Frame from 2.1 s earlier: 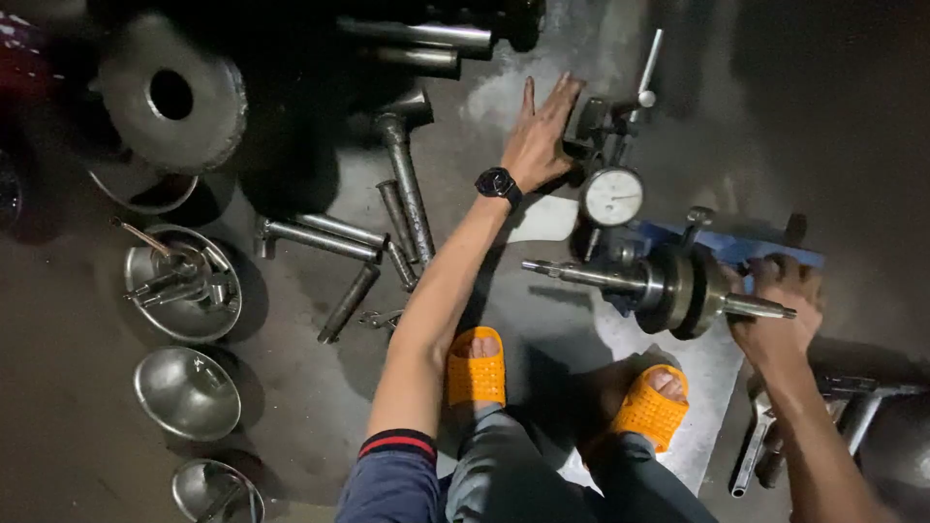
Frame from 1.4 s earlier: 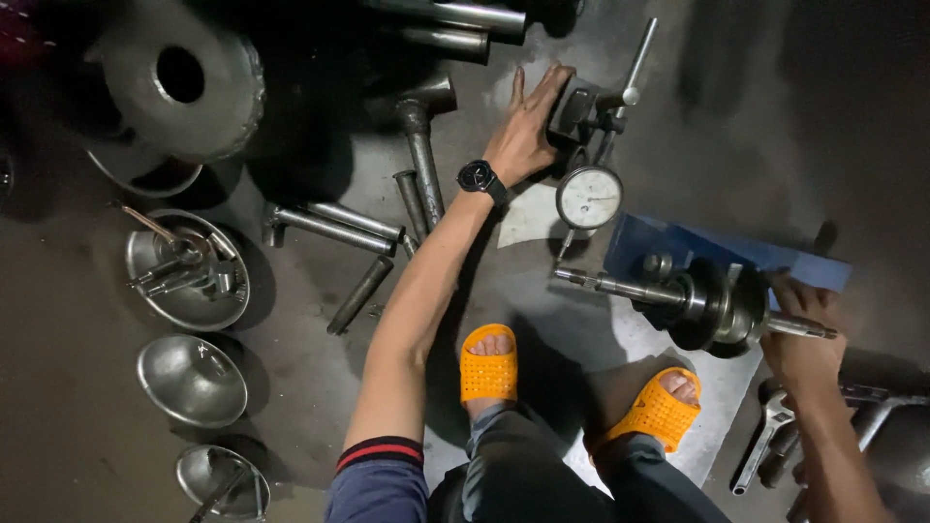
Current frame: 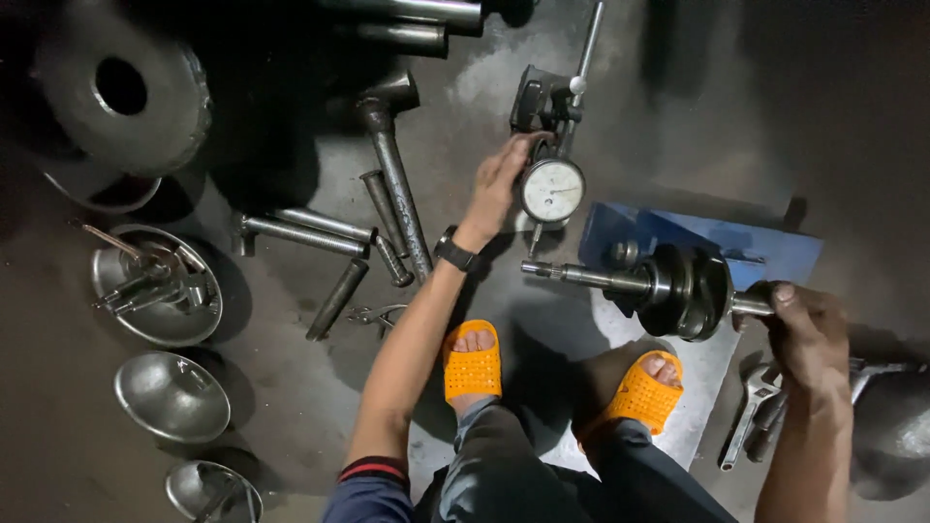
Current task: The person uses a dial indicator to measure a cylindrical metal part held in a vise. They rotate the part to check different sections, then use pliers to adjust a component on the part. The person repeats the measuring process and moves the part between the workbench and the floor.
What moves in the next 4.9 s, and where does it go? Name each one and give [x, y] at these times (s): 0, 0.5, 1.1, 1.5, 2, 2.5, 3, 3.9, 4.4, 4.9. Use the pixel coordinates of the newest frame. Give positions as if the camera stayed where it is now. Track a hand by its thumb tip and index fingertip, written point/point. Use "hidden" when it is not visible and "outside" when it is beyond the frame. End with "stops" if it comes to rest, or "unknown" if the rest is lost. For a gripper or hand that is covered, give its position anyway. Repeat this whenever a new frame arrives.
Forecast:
left hand: [521, 147]/[552, 136] [564, 126]/[564, 142] [530, 139]/[557, 136] [509, 139]/[526, 130] [515, 151]/[486, 102] [516, 140]/[518, 67] [520, 140]/[516, 70] [519, 138]/[516, 72] [518, 140]/[518, 71] [525, 135]/[515, 70]
right hand: [784, 292]/[746, 317] [775, 292]/[763, 324] [769, 298]/[753, 316] [754, 327]/[765, 294] [775, 309]/[750, 318] [788, 318]/[761, 278] [763, 322]/[763, 301] [768, 312]/[757, 305] [773, 322]/[772, 291] [777, 321]/[769, 304]

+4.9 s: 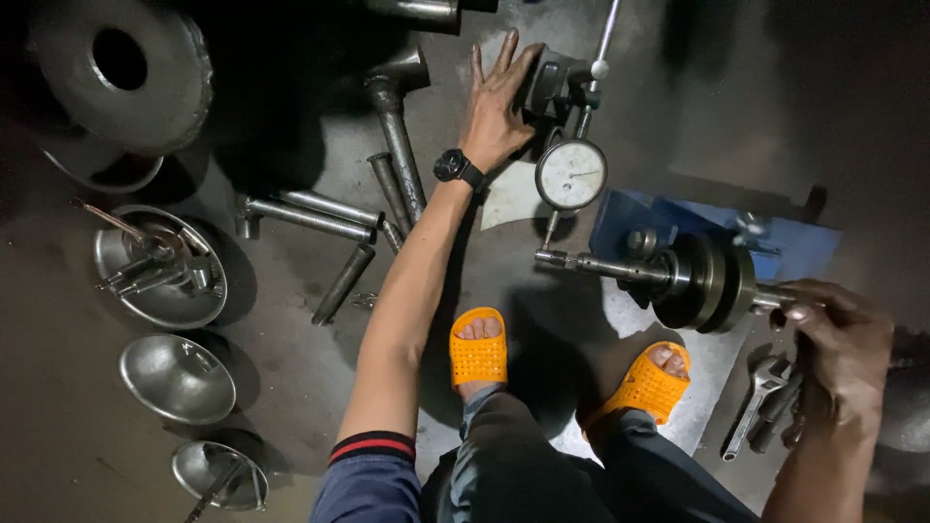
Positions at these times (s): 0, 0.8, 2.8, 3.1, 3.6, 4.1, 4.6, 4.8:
left hand: [539, 116]/[532, 46] [526, 120]/[535, 45] [520, 279]/[524, 274] [529, 136]/[518, 55] [522, 122]/[534, 47] stops
right hand: [797, 313]/[789, 295] [799, 297]/[782, 309] [789, 304]/[778, 292] [789, 329]/[793, 269] [827, 310]/[777, 305] [794, 301]/[772, 308] [813, 311]/[779, 295] [800, 303]/[771, 306]

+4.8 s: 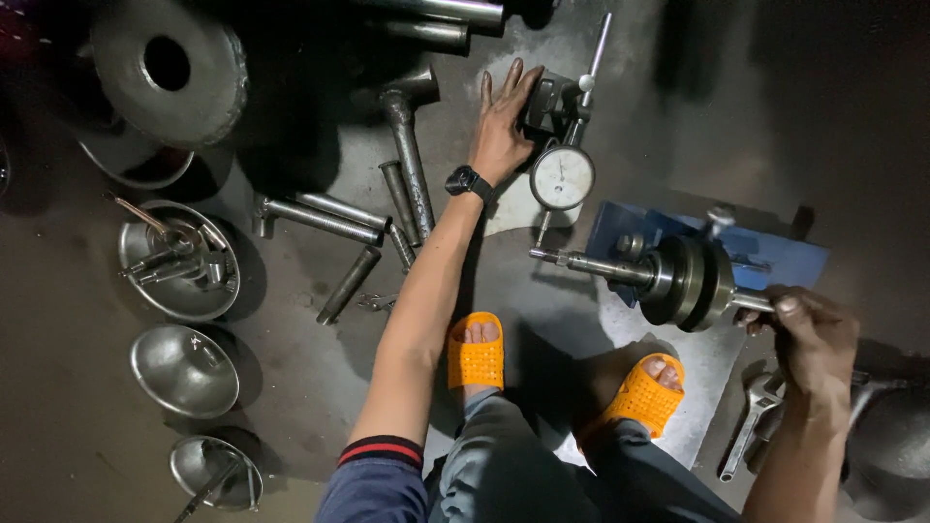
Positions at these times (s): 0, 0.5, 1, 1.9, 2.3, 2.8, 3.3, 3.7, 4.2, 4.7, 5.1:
steel crankshaft with connecting rod: [686, 283] [684, 281] [686, 281] [682, 277] [817, 442] [920, 397] [236, 242] [173, 216] [163, 164] [160, 162] [175, 186]
large steel hammer: [410, 160] [410, 160] [410, 160] [410, 160] [410, 160] [410, 160] [410, 160] [438, 151] [240, 181] [99, 174] [186, 169]
left hand: [522, 136]/[535, 69] [531, 132]/[536, 68] [524, 134]/[536, 68] [590, 265]/[591, 268] [799, 521]/[857, 453] outside/[793, 426] [188, 257]/[218, 242] [139, 230]/[167, 226] [121, 168]/[148, 167] [112, 164]/[149, 161] [136, 194]/[163, 190]
right hand: [779, 304]/[754, 310] [772, 319]/[771, 298] [786, 307]/[756, 310] [732, 270]/[734, 234] [817, 435]/[773, 405] [925, 486]/outside [273, 170]/[289, 117] [412, 135]/[435, 137] [206, 167]/[224, 173] [46, 143]/[66, 155] [153, 144]/[166, 162]

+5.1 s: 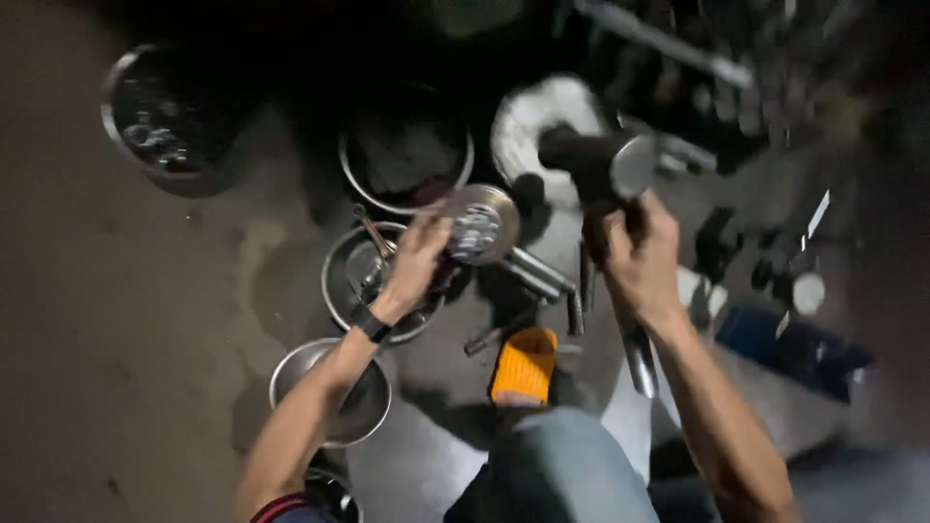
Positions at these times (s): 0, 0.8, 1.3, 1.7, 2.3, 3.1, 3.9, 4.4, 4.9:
steel crankshaft with connecting rod: [478, 225] [382, 307] outside outside [871, 387] [850, 377] [808, 371] [817, 375] [807, 374]
large steel hammer: [616, 232] [599, 252] stops
left hand: [447, 224]/[452, 224] [400, 362]/[387, 373] outside/[854, 423] outside [825, 374]/[830, 366] [788, 370]/[783, 353] [733, 406]/[734, 394] stops
right hand: [618, 212]/[621, 227] [646, 262]/[636, 235] outside outside [900, 416]/[910, 397] [899, 410]/[897, 378] [874, 411]/[872, 394] [878, 410]/[875, 393] [876, 402]/[862, 394]

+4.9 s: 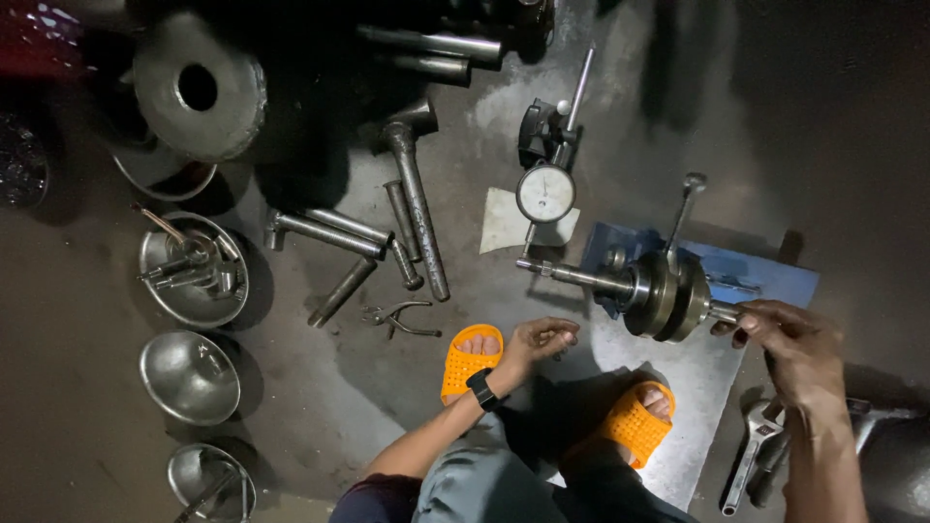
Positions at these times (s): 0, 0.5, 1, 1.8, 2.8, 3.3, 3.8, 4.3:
steel crankshaft with connecting rod: [666, 295] [664, 295] [664, 294] [665, 296] [665, 296] [665, 293] [481, 489] [322, 412]
left hand: [569, 341]/[576, 330] [567, 339]/[576, 329] [566, 337]/[575, 327] [564, 336]/[573, 327] [566, 329]/[575, 318] [583, 284]/[582, 289] [422, 459]/[423, 441] [330, 423]/[320, 417]
right hand: [742, 319]/[741, 311] [761, 323]/[740, 286] [745, 316]/[738, 329] [743, 324]/[741, 300] [743, 318]/[741, 314] [721, 322]/[729, 298] [557, 508]/[557, 488] [336, 384]/[335, 377]

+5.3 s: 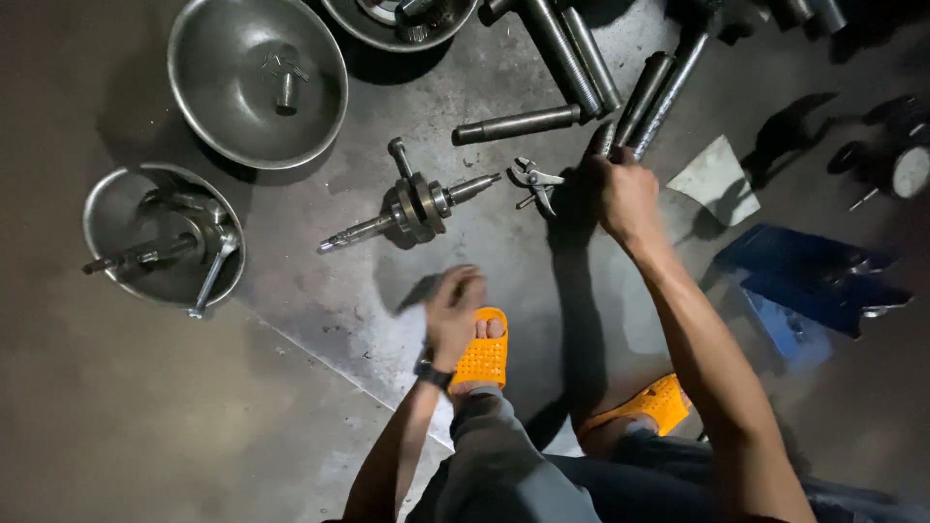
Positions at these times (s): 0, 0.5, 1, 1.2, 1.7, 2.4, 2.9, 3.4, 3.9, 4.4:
steel crankshaft with connecting rod: [418, 206] [418, 206] [418, 206] [418, 206] [418, 206] [418, 206] [418, 206] [513, 253] outside [904, 338]
short steel punch: [602, 145] [455, 266] [376, 206] [394, 188] [428, 202] [567, 188] [569, 145] stops
thick steel rod with flared end: [641, 99] [649, 86] [692, 64] [690, 86] [517, 193] [636, 129] [613, 154] stops
left hand: [477, 275]/[469, 262] [463, 281]/[470, 270] [394, 221]/[377, 201] [408, 204]/[395, 179] [434, 214]/[413, 182] [551, 202]/[562, 179] [398, 250]/[407, 243] [454, 252]/[453, 234] outside [873, 301]/[869, 293]
right hand: [597, 178]/[585, 163] [649, 96]/[639, 88] [640, 85]/[653, 94] [656, 119]/[668, 107] [492, 263]/[495, 269] [638, 133]/[636, 155] [515, 188]/[507, 181] [601, 255]/[593, 248] outside outside

